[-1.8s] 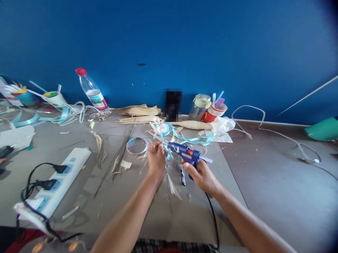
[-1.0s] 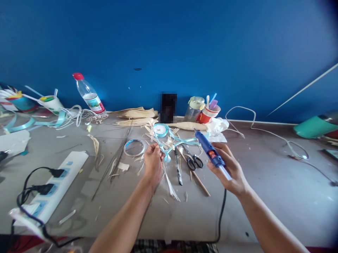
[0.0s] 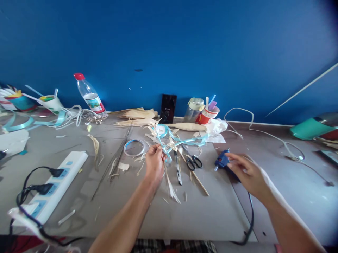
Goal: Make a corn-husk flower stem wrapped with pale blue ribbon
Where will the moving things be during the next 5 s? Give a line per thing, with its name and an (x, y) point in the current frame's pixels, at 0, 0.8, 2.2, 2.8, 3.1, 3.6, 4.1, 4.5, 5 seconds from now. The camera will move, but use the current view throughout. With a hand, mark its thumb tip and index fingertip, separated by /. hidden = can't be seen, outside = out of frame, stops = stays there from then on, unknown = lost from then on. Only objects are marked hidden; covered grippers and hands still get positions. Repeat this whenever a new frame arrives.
pale blue ribbon: (177, 143) (177, 141) (171, 147) (169, 147) (169, 147) (168, 147) (175, 141) (175, 143) (170, 145)
right hand: (226, 164)/(223, 156) (166, 148)/(169, 150) (173, 143)/(177, 133) (171, 145)/(170, 145) (170, 145)/(169, 146) (170, 146)/(167, 146) (178, 143)/(176, 138) (180, 142)/(179, 136) (171, 147)/(168, 137)

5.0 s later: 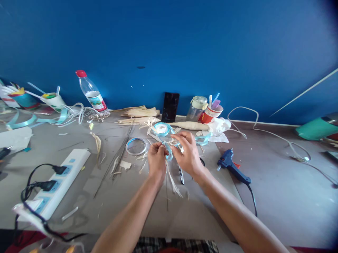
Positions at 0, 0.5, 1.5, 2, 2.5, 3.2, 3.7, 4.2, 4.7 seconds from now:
pale blue ribbon: (173, 144) (170, 147) (169, 148) (169, 148) (169, 148) (181, 141) (178, 143) (175, 144) (173, 143)
right hand: (174, 146)/(171, 136) (170, 143)/(168, 144) (170, 143)/(168, 145) (171, 144)/(169, 146) (169, 143)/(167, 144) (182, 140)/(183, 131) (178, 153)/(174, 155) (172, 150)/(176, 136) (173, 143)/(171, 141)

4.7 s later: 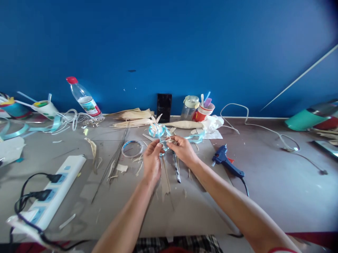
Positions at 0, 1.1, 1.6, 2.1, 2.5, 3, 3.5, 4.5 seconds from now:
corn-husk flower stem: (161, 146) (162, 148) (155, 143) (154, 143) (161, 144) (163, 145) stops
pale blue ribbon: (167, 143) (177, 139) (172, 140) (180, 139) (174, 140) (188, 135) stops
left hand: (161, 144)/(159, 141) (164, 145)/(162, 146) (155, 141)/(151, 141) (156, 142)/(151, 141) (162, 143)/(159, 143) (167, 145)/(164, 144) stops
right hand: (167, 143)/(166, 142) (166, 147)/(166, 145) (167, 152)/(162, 141) (198, 139)/(194, 131) (172, 148)/(169, 129) (169, 143)/(166, 138) (171, 144)/(169, 139) (167, 146)/(167, 147)

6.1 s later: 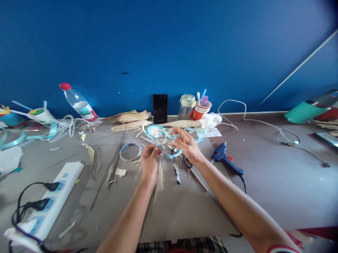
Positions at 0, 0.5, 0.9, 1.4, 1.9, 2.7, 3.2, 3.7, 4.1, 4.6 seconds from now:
pale blue ribbon: (176, 152) (175, 152) (171, 153) (176, 140) (178, 150) (179, 146) (176, 145) (178, 141) stops
left hand: (159, 147)/(157, 147) (160, 147)/(157, 147) (159, 148)/(157, 147) (159, 148)/(156, 147) (161, 146)/(157, 147) (158, 145)/(153, 145) (155, 144)/(150, 146) (157, 145)/(153, 147) (161, 146)/(158, 148) (161, 146)/(159, 149)
right hand: (173, 140)/(173, 129) (170, 140)/(169, 139) (171, 143)/(169, 143) (162, 155)/(156, 151) (184, 134)/(179, 131) (198, 128)/(199, 121) (266, 109)/(265, 107) (160, 153)/(156, 153) (162, 150)/(164, 154) (162, 149)/(165, 152)

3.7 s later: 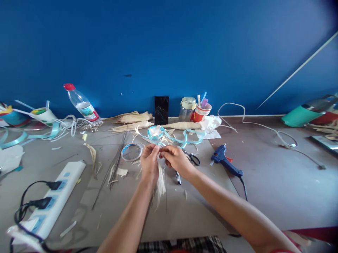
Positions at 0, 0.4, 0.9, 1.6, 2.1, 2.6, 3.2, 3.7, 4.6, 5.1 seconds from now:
corn-husk flower stem: (158, 148) (162, 148) (163, 148) stops
left hand: (159, 146)/(155, 147) (162, 147)/(159, 149) (163, 147)/(160, 149) (154, 145)/(157, 149) (163, 147)/(162, 148) (162, 147)/(162, 151) (164, 148)/(164, 151) (163, 146)/(161, 149) stops
right hand: (161, 154)/(158, 154) (163, 150)/(166, 154) (164, 149)/(166, 152) (167, 146)/(169, 148) (165, 148)/(167, 152) (170, 146)/(168, 150) (166, 149)/(166, 149) (170, 145)/(171, 150) (167, 150)/(173, 150) (169, 148)/(171, 149)

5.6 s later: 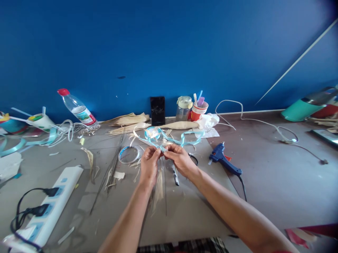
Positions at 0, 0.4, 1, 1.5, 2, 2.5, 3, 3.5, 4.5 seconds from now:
right hand: (164, 153)/(166, 152) (163, 153)/(165, 153) (165, 156)/(164, 157) (167, 156)/(163, 157) (168, 154)/(162, 155) (168, 155)/(161, 157) (164, 154)/(162, 154) (166, 156)/(163, 157) (166, 154)/(166, 153)

